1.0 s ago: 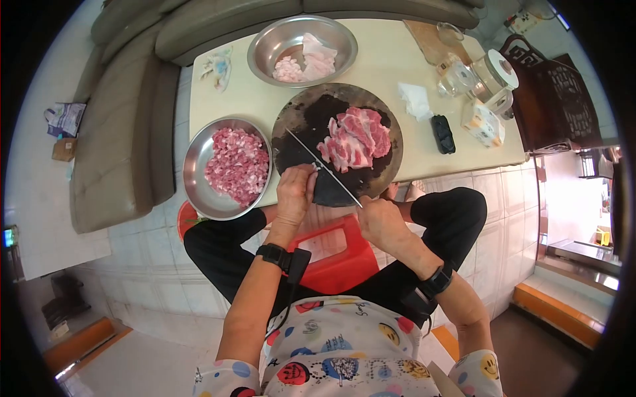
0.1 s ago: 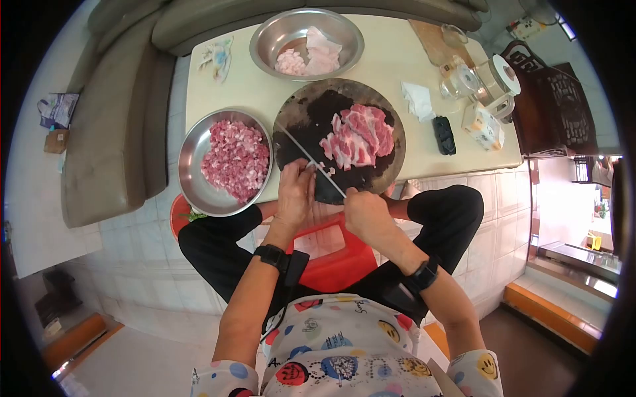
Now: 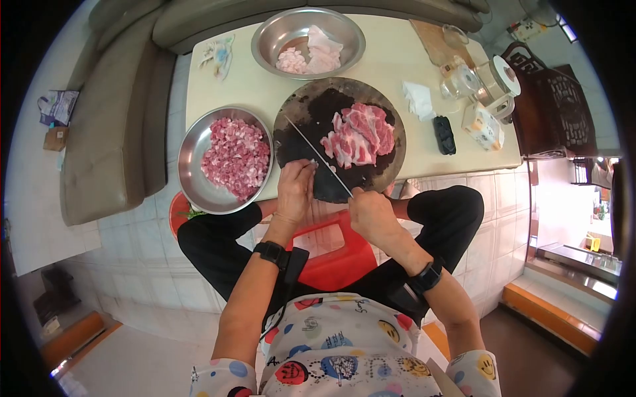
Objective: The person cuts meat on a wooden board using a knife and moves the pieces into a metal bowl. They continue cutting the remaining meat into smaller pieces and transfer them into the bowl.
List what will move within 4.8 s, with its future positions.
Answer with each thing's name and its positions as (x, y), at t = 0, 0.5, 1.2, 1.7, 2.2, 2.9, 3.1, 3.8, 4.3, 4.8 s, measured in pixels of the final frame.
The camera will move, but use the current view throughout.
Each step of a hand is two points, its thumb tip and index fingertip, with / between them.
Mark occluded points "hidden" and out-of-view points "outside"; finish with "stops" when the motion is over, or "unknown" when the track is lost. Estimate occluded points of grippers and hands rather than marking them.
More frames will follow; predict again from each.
steel cleaver: (320, 159) (303, 149) (314, 168) (282, 140) (309, 161) (310, 155) (315, 161) (283, 132) (319, 156) (310, 159)
left hand: (312, 173)/(314, 165) (311, 171)/(313, 165) (309, 176)/(311, 169) (307, 178)/(310, 170) (307, 174)/(307, 169) (306, 174)/(309, 169) (306, 177)/(306, 170) stops
right hand: (352, 204)/(357, 203) (340, 194)/(343, 191) (349, 210)/(354, 209) (316, 181)/(320, 177) (344, 204)/(351, 204) (341, 204)/(345, 201) (345, 203)/(351, 205) (313, 183)/(317, 177) (345, 196)/(349, 198) (343, 202)/(349, 202)

